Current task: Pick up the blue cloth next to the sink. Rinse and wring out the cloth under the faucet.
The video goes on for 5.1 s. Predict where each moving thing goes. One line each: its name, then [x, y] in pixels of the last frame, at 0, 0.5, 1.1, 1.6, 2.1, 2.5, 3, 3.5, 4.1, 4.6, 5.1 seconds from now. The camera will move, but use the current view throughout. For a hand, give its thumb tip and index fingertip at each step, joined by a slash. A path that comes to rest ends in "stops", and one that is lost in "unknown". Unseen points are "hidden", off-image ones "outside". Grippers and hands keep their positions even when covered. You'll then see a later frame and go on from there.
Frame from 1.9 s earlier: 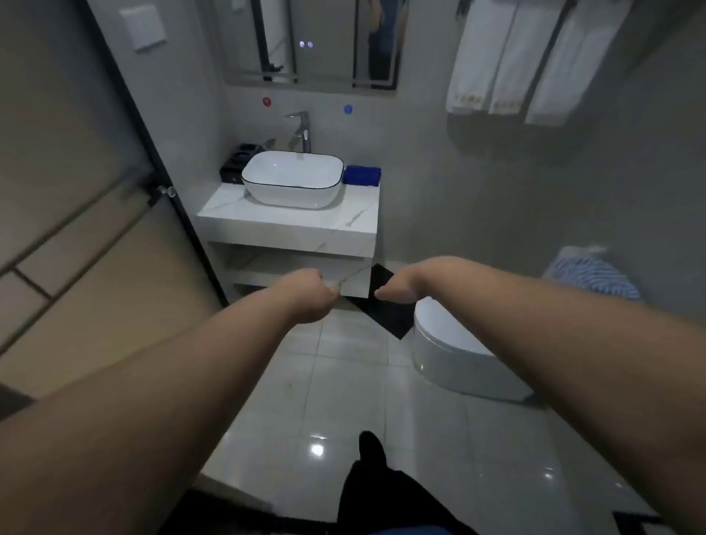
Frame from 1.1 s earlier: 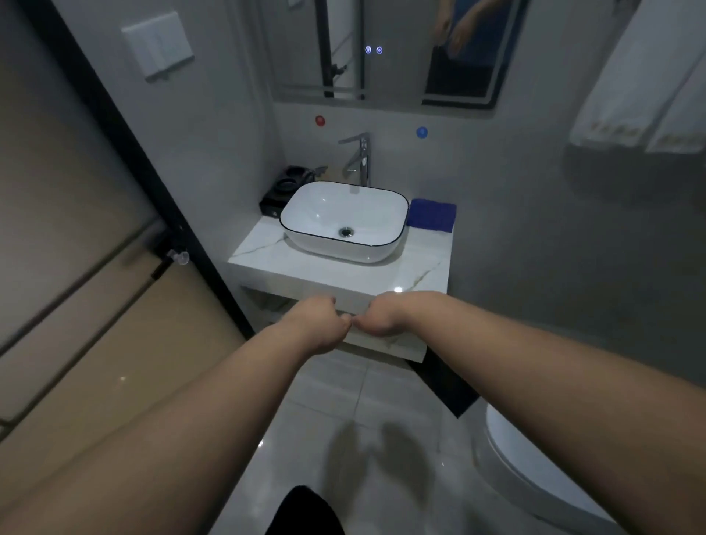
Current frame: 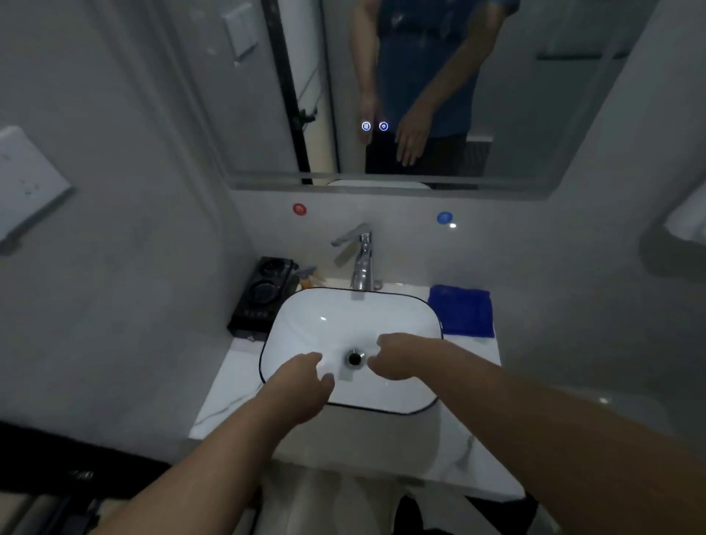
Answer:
blue cloth: [462, 310] [462, 310] [462, 310] [462, 310] [461, 313] [487, 284] [397, 284] [335, 332] [351, 325] [360, 320] [343, 324]
left hand: [330, 371]/[317, 350] [311, 326]/[304, 314] [329, 322]/[324, 313] [385, 331]/[386, 320] [341, 384]/[353, 347] [362, 341]/[366, 330] [371, 306]/[371, 310] [338, 319]/[350, 341] [353, 313]/[344, 320] [359, 317]/[366, 323] [340, 294]/[344, 310]
right hand: [374, 358]/[384, 349] [350, 330]/[360, 327] [373, 332]/[385, 336] [452, 309]/[458, 299] [456, 321]/[460, 332] [505, 268]/[491, 266] [426, 250]/[412, 257] [339, 338]/[339, 345] [343, 249]/[348, 237] [380, 296]/[377, 298] [350, 300]/[350, 304]

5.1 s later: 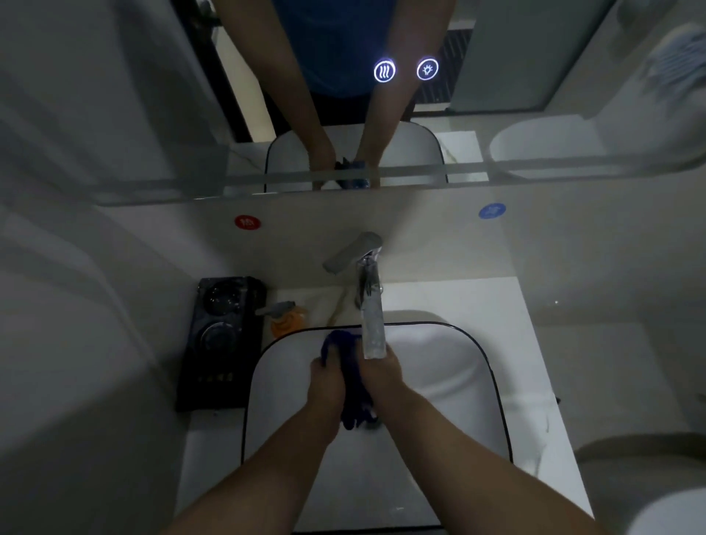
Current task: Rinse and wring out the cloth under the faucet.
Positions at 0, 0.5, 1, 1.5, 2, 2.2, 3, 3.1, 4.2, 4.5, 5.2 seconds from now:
blue cloth: [350, 381] [387, 385] [373, 369] [365, 401] [364, 392] [354, 402] [345, 465] [345, 480] [385, 431] [383, 419] [387, 448]
left hand: [339, 344]/[348, 360] [393, 352]/[392, 348] [396, 373]/[380, 366] [344, 404]/[323, 374] [386, 376]/[376, 371] [373, 383]/[371, 382] [393, 469]/[385, 481] [394, 504]/[381, 493] [365, 424]/[367, 396] [379, 454]/[373, 453] [397, 483]/[386, 491]
right hand: [356, 349]/[356, 350] [386, 340]/[374, 354] [380, 341]/[370, 357] [365, 357]/[356, 359] [396, 284]/[380, 275] [355, 306]/[328, 264] [372, 449]/[335, 380] [381, 469]/[332, 403] [379, 471]/[392, 460] [403, 445]/[398, 368] [409, 455]/[389, 425]

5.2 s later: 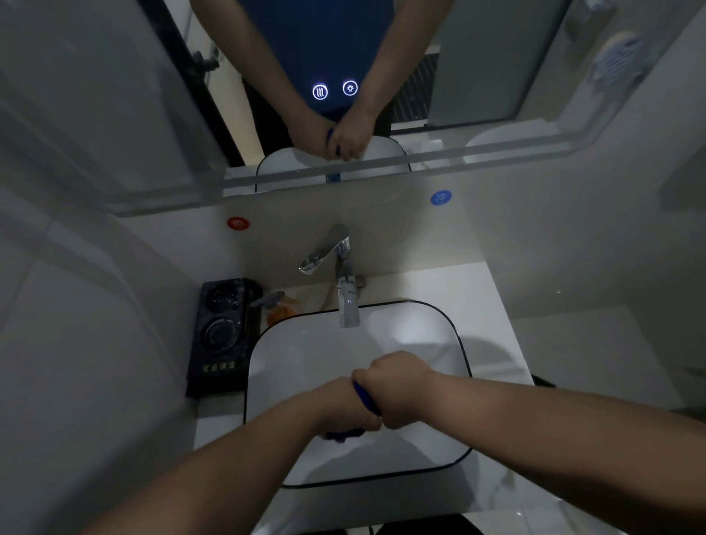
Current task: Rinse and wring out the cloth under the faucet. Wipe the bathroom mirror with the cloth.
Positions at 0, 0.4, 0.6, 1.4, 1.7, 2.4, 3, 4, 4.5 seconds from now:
blue cloth: [364, 399] [372, 387] [379, 387] [382, 382] [389, 389] [411, 370] [311, 356] [245, 388] [241, 429]
left hand: [372, 425]/[362, 430] [371, 397]/[363, 361] [356, 419]/[360, 399] [375, 354]/[372, 340] [374, 388]/[362, 371] [363, 351]/[393, 362] [232, 362]/[247, 332] [76, 285]/[125, 332] [174, 199]/[194, 308]
right hand: [383, 404]/[366, 382] [381, 396]/[382, 385] [388, 402]/[391, 403] [365, 404]/[365, 399] [382, 366]/[377, 397] [421, 313]/[396, 330] [383, 328]/[367, 330] [344, 411]/[321, 345] [302, 370]/[258, 394]

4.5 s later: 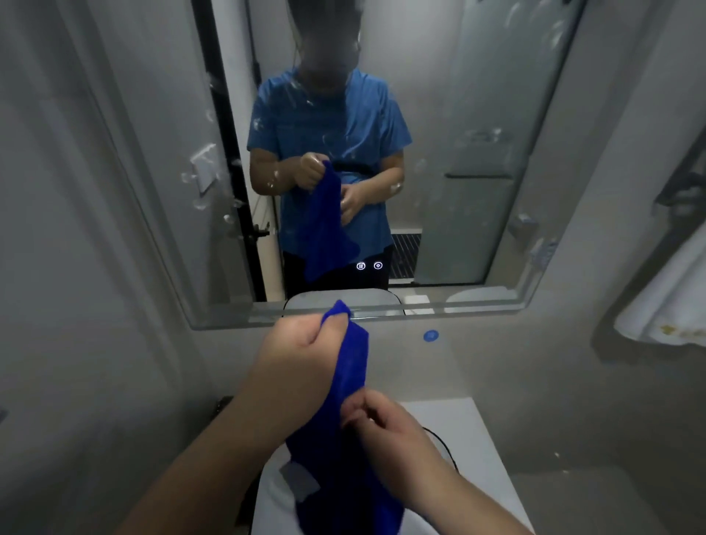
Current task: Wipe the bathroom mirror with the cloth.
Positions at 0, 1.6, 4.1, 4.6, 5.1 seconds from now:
blue cloth: [336, 436] [389, 374] hidden hidden hidden
left hand: [340, 311]/[340, 355] [288, 373]/[274, 389] unknown
right hand: [357, 422]/[337, 427] [436, 318]/[424, 341] unknown

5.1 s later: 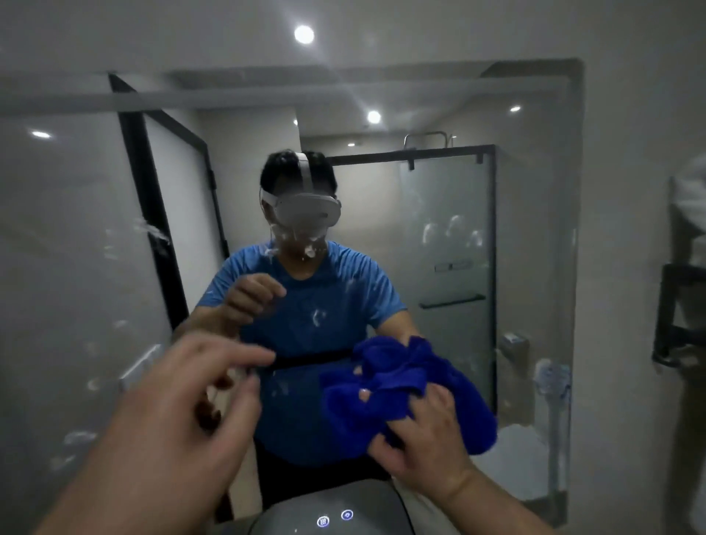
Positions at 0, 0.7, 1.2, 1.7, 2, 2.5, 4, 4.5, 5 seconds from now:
blue cloth: hidden [322, 295] [431, 130] [418, 313] [449, 86] [503, 38] [491, 212] [546, 298] [544, 321]

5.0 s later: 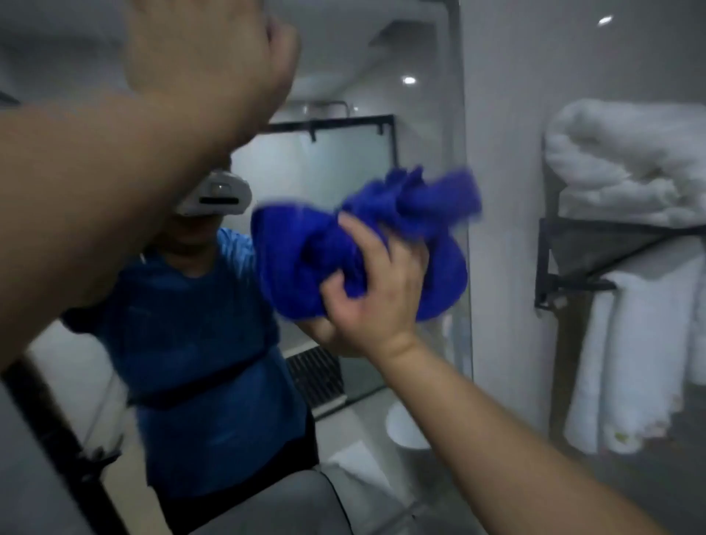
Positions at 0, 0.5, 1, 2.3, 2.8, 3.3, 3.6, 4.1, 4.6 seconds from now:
blue cloth: [442, 286] [442, 309] [442, 332] [346, 194] [402, 506] [70, 193] outside outside outside

